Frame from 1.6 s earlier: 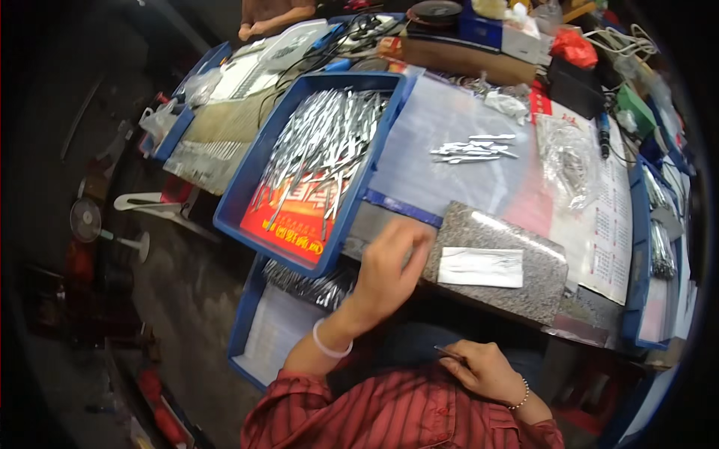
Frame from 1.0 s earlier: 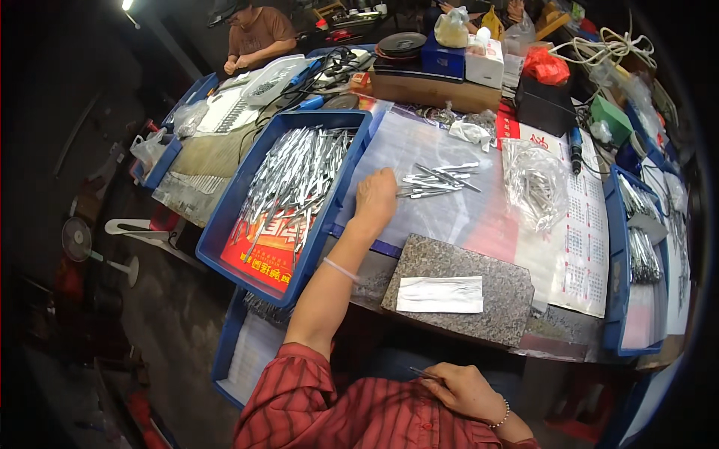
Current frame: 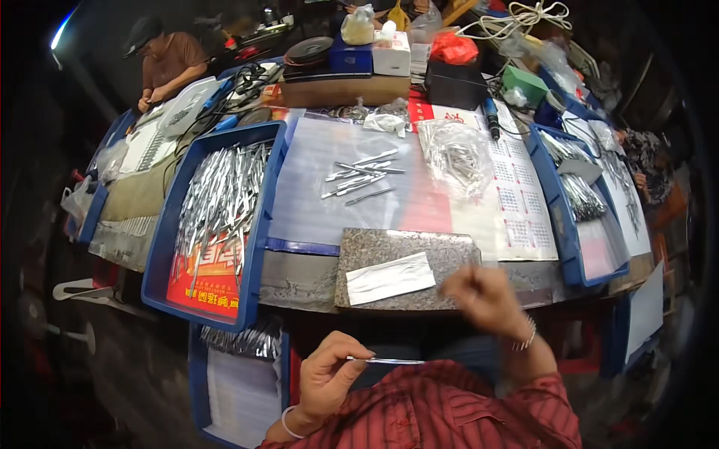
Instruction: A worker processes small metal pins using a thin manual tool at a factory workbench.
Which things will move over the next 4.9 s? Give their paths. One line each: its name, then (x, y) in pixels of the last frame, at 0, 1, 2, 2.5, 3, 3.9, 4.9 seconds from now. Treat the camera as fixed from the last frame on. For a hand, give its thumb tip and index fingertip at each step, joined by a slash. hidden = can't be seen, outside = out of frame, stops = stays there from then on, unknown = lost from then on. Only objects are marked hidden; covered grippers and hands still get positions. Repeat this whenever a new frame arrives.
thin dark hand tool with rounded handle: hidden (495, 178) (438, 367) (441, 376) (499, 314) (404, 311) (491, 285)
slim silver metal pin: (388, 360) (402, 359) (393, 351) (407, 339) (401, 297) hidden (392, 296)
narrow clear plastic sleeve: hidden hidden (394, 349) (408, 339) (408, 295) hidden (399, 294)
left hand: (365, 360)/(369, 356) (393, 352)/(401, 345) (376, 339)/(388, 334) (393, 342)/(396, 330) (376, 308)/(378, 298) (362, 309)/(365, 295) (360, 303)/(360, 296)
right hand: (449, 289)/(447, 288) (500, 177)/(498, 171) (412, 367)/(404, 352) (427, 352)/(420, 342) (481, 325)/(478, 306) (362, 308)/(380, 300) (468, 277)/(455, 279)

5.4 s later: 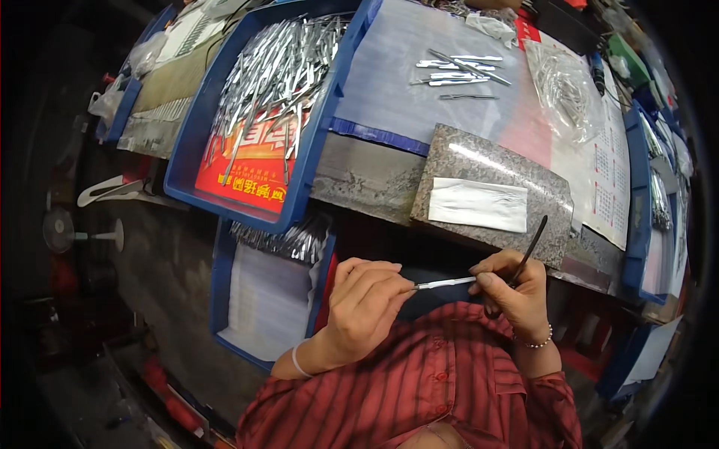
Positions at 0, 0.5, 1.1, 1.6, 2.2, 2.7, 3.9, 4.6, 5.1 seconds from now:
thin dark hand tool with rounded handle: (522, 263) (494, 278) (424, 282) (425, 302) (475, 302) (615, 158) (541, 259) (532, 255) (565, 286)
slim silver metal pin: (443, 283) (419, 291) (287, 261) hidden hidden hidden hidden hidden hidden
slim silver metal pin: (469, 98) (469, 98) (469, 98) (469, 98) (469, 98) (440, 219) (469, 280) (475, 303) (483, 308)
narrow clear plastic sleeve: (451, 282) (426, 290) hidden hidden hidden hidden hidden hidden hidden
narrow clear plastic sleeve: hidden hidden hidden hidden hidden hidden (487, 269) (483, 289) (533, 278)
left hand: (405, 289)/(407, 284) (388, 295)/(393, 288) (288, 263)/(288, 260) (348, 258)/(353, 249) (442, 103)/(431, 99) (417, 216)/(420, 208) (462, 259)/(470, 257) (463, 258)/(469, 259) (475, 267)/(485, 270)
right hand: (480, 276)/(476, 271) (454, 286)/(450, 279) (418, 301)/(418, 291) (428, 317)/(426, 307) (473, 316)/(471, 306) (600, 167)/(596, 165) (498, 294)/(492, 266) (495, 283)/(480, 266) (518, 289)/(518, 276)

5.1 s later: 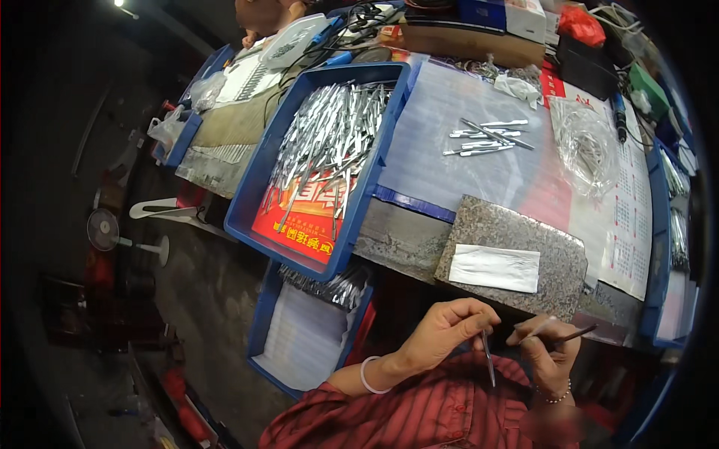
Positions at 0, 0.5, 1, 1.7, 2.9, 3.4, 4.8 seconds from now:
thin dark hand tool with rounded handle: (565, 338) (516, 368) (492, 379) (512, 372) (530, 299) (514, 281) (521, 322)
slim silver metal pin: (488, 355) (480, 343) (476, 336) (502, 319) (490, 284) (474, 277) (453, 334)
narrow clear plastic sleeve: (536, 330) (480, 331) (475, 331) (505, 319) hidden hidden (458, 333)
left hand: (485, 319)/(495, 322) (468, 310)/(482, 309) (469, 312)/(480, 310) (486, 317)/(495, 305) (469, 282)/(478, 271) (456, 279)/(463, 267) (420, 338)/(426, 330)
right hand: (521, 340)/(522, 329) (493, 347)/(490, 335) (479, 354)/(480, 336) (516, 334)/(516, 320) (495, 288)/(504, 275) (476, 278)/(488, 266) (482, 331)/(479, 325)

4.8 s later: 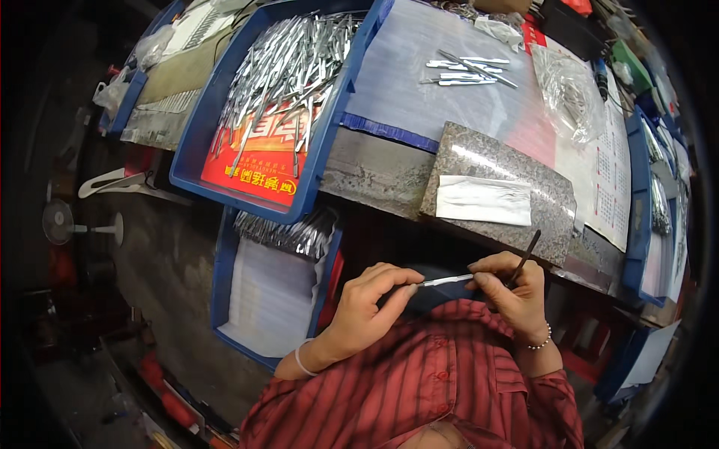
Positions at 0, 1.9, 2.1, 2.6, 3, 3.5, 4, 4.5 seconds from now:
thin dark hand tool with rounded handle: (520, 265) (523, 219) (575, 232) (590, 282) (533, 272) (506, 279) (493, 292) (510, 295)
slim silver metal pin: (445, 281) (465, 210) (480, 214) (448, 226) (298, 260) hidden hidden hidden
narrow clear plastic sleeve: (452, 280) hidden (488, 214) (454, 226) (300, 257) hidden hidden hidden
left hand: (408, 287)/(414, 279) (447, 222)/(451, 212) (446, 220)/(452, 212) (427, 232)/(429, 227) (294, 271)/(293, 270) (302, 258)/(301, 255) (428, 226)/(436, 212) (437, 63)/(440, 61)
right hand: (478, 276)/(473, 269) (477, 211)/(478, 200) (570, 225)/(531, 216) (578, 273)/(557, 260) (502, 268)/(494, 265) (479, 273)/(475, 269) (480, 299)/(481, 282) (498, 301)/(499, 288)

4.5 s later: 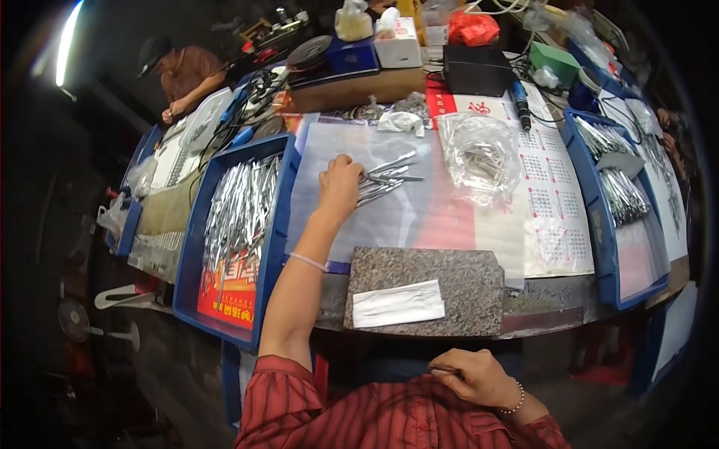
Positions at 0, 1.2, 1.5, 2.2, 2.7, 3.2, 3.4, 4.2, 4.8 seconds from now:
thin dark hand tool with rounded handle: (447, 369) (508, 148) (485, 150) (480, 149) (495, 279) (437, 393) (427, 395) (474, 345) (458, 308)
slim silver metal pin: (384, 176) (395, 395) (386, 383) (387, 387) (393, 378) (396, 375) (393, 371) (405, 324) (402, 312)
narrow clear plastic sleeve: hidden hidden hidden hidden (450, 291) (396, 366) (393, 367) (417, 323) (412, 311)
left hand: (356, 177)/(360, 173) (373, 389)/(376, 380) (368, 378)/(373, 377) (376, 376)/(382, 378) (374, 352)/(386, 351) (376, 353)/(391, 345) (378, 352)/(391, 347) (384, 332)/(383, 328) (384, 324)/(386, 315)
right hand: (436, 377)/(433, 366) (501, 170)/(503, 167) (499, 163)/(499, 162) (494, 165)/(493, 161) (460, 300)/(460, 284) (422, 386)/(407, 371) (411, 390)/(399, 371) (441, 344)/(441, 318) (424, 308)/(428, 295)

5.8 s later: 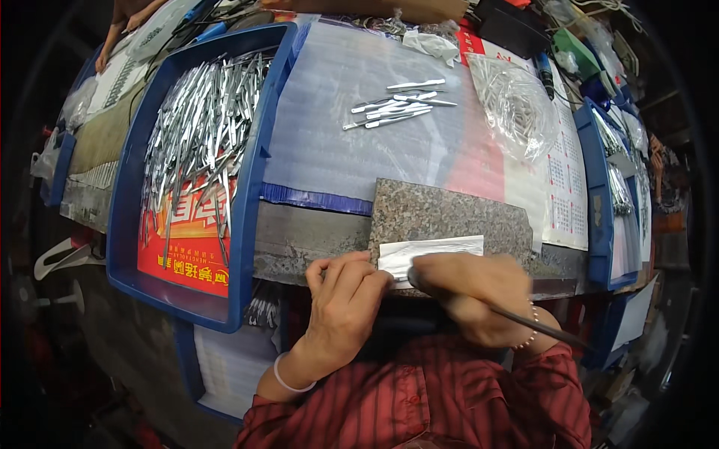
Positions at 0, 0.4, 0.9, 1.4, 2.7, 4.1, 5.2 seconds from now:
thin dark hand tool with rounded handle: (500, 311) (531, 301) (561, 299) (496, 306) (427, 321) (454, 331) (539, 123)
slim silver metal pin: (404, 280) (415, 276) (422, 299) (415, 343) (263, 328) hidden hidden
slim silver metal pin: hidden hidden hidden hidden hidden (393, 115) (448, 353)
narrow clear plastic sleeve: (425, 276) (423, 275) (433, 296) (424, 339) (265, 325) hidden hidden
left hand: (379, 289)/(387, 277) (380, 285)/(387, 275) (371, 312)/(376, 309) (375, 354)/(377, 355) (259, 339)/(258, 333) (379, 121)/(376, 116) (436, 357)/(435, 348)
right hand: (424, 309)/(435, 281) (476, 302)/(470, 279) (541, 286)/(517, 274) (456, 330)/(450, 323) (401, 335)/(393, 325) (446, 343)/(441, 333) (526, 148)/(526, 146)

